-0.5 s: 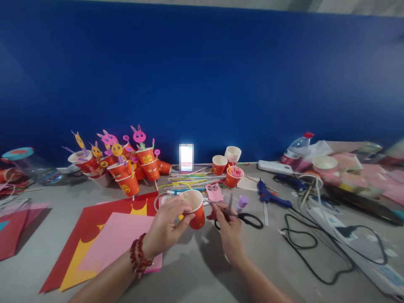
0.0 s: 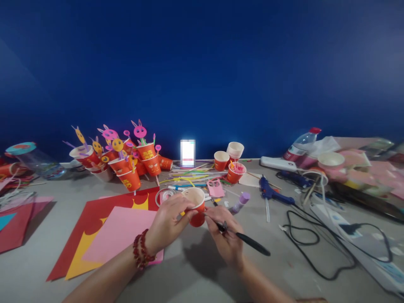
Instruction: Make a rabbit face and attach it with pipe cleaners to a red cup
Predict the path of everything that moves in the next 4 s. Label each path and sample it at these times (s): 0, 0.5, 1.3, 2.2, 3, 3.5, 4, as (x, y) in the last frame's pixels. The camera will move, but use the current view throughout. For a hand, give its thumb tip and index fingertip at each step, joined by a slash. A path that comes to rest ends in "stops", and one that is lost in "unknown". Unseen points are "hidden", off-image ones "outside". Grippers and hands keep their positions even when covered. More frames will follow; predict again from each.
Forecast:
red paper cup with yellow print: (196, 208) (195, 208) (191, 201) (190, 197) (185, 196) (189, 197) (201, 193)
black-handled scissors: (229, 230) (227, 233) (225, 231) (224, 222) (222, 220) (219, 227) (221, 221)
left hand: (195, 211)/(198, 211) (195, 210)/(197, 211) (194, 212)/(197, 215) (195, 211)/(204, 203) (189, 209)/(196, 206) (190, 207)/(192, 207) (192, 207)/(192, 209)
right hand: (209, 217)/(204, 220) (209, 218)/(204, 219) (206, 217)/(202, 222) (207, 211)/(204, 218) (203, 207)/(202, 217) (200, 210)/(197, 215) (203, 208)/(201, 216)

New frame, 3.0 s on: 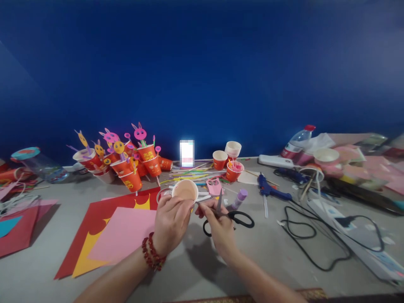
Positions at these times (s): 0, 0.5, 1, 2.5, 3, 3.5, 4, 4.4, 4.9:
red paper cup with yellow print: (186, 194) (189, 195) (200, 190) (192, 188) (191, 188) (190, 188) (177, 210) (179, 219) (180, 219)
black-handled scissors: (220, 215) (218, 222) (220, 216) (219, 217) (218, 212) (223, 215) (208, 227) (214, 242) (214, 236)
left hand: (190, 205)/(196, 203) (190, 204)/(192, 204) (192, 203)/(192, 206) (194, 205)/(192, 197) (194, 206)/(192, 196) (184, 199)/(186, 188) (178, 206)/(183, 195) (183, 224)/(190, 198) (187, 227)/(188, 197)
right hand: (203, 204)/(202, 213) (200, 206)/(197, 211) (202, 205)/(200, 212) (201, 205)/(199, 208) (202, 203)/(203, 206) (203, 205)/(203, 208) (200, 215)/(197, 224) (200, 222)/(196, 232) (201, 224)/(199, 236)

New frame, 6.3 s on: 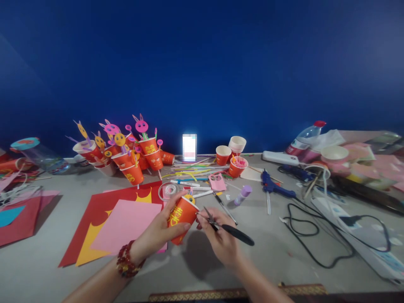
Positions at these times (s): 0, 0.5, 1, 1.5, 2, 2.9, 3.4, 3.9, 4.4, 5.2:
red paper cup with yellow print: (182, 220) (181, 221) (182, 222) (182, 219) (183, 219) (181, 222) (185, 223) (184, 224) (190, 210) (188, 210)
black-handled scissors: (218, 225) (220, 234) (217, 240) (218, 220) (220, 221) (216, 248) (226, 228) (219, 241) (218, 227) (213, 226)
left hand: (191, 222)/(186, 191) (190, 224)/(190, 192) (190, 225)/(191, 197) (187, 225)/(187, 193) (189, 223)/(184, 191) (190, 226)/(188, 195) (189, 230)/(181, 195) (188, 236)/(188, 198) (191, 222)/(184, 203) (189, 222)/(186, 204)
right hand: (201, 217)/(198, 223) (205, 223)/(200, 231) (203, 228)/(198, 236) (200, 216)/(200, 224) (201, 215)/(201, 219) (203, 229)/(194, 230) (204, 220)/(201, 223) (202, 228)/(194, 231) (199, 219)/(200, 226) (195, 217)/(191, 226)

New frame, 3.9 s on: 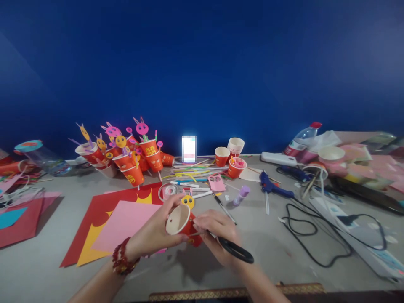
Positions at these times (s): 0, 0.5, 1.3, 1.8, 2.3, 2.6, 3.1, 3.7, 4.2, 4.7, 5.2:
red paper cup with yellow print: (184, 224) (189, 210) (188, 210) (188, 210) (187, 205) (188, 202) (183, 201) (185, 208) (186, 211) (188, 215) (187, 208)
black-handled scissors: (218, 239) (216, 226) (212, 225) (211, 222) (211, 220) (208, 218) (202, 222) (207, 217) (209, 217) (213, 219) (207, 221)
left hand: (187, 236)/(187, 199) (191, 222)/(183, 203) (189, 222)/(185, 204) (189, 225)/(176, 207) (184, 218)/(185, 220) (182, 216)/(185, 223) (180, 218)/(184, 221) (180, 218)/(183, 227) (180, 221)/(179, 229) (182, 219)/(180, 227) (182, 222)/(185, 230)
right hand: (201, 227)/(193, 230) (198, 218)/(199, 225) (194, 216)/(190, 225) (194, 216)/(192, 227) (194, 213)/(194, 222) (191, 212)/(192, 217) (193, 212)/(192, 223) (192, 210)/(193, 215) (193, 213)/(192, 216) (197, 213)/(198, 228) (197, 212)/(192, 227)

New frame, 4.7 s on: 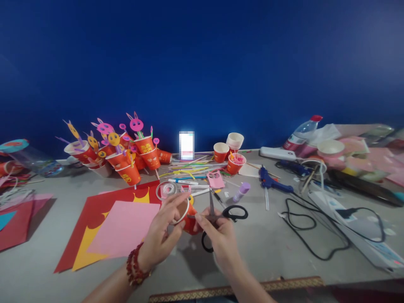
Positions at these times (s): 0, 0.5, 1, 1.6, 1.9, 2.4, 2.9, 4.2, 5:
red paper cup with yellow print: (186, 215) (185, 208) (187, 209) (187, 218) (188, 226) (185, 233) (189, 224) (171, 200) (179, 198)
black-handled scissors: (213, 219) (206, 222) (208, 219) (211, 221) (231, 214) (216, 225) (220, 241) (224, 229) (215, 246)
left hand: (180, 219)/(178, 228) (180, 222)/(183, 231) (180, 223)/(182, 233) (179, 223)/(177, 233) (180, 218)/(175, 227) (183, 222)/(183, 226) (191, 227)/(189, 230) (168, 196)/(178, 197) (177, 206)/(189, 194)
right hand: (196, 213)/(198, 228) (196, 212)/(191, 227) (193, 213)/(192, 221) (193, 216)/(193, 223) (210, 210)/(209, 218) (198, 215)/(187, 210) (199, 225)/(188, 222) (205, 215)/(194, 211) (195, 228)/(189, 229)

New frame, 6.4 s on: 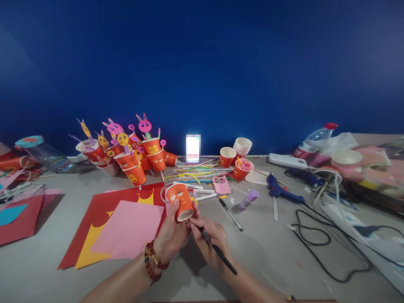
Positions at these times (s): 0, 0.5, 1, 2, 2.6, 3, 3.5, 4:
red paper cup with yellow print: (181, 202) (180, 201) (180, 201) (183, 202) (186, 201) (187, 201) (189, 202) (189, 203)
black-handled scissors: (210, 241) (209, 242) (208, 243) (206, 239) (216, 232) (219, 231) (219, 227) (219, 225)
left hand: (180, 199)/(193, 202) (181, 199)/(192, 203) (181, 199)/(191, 201) (185, 203)/(196, 207) (188, 206)/(191, 203) (186, 206)/(188, 201) (190, 209)/(192, 203) (190, 210)/(195, 206)
right hand: (194, 226)/(189, 225) (195, 227)/(188, 225) (194, 227)/(189, 225) (193, 227)/(189, 226) (201, 218)/(197, 227) (203, 217)/(200, 225) stops

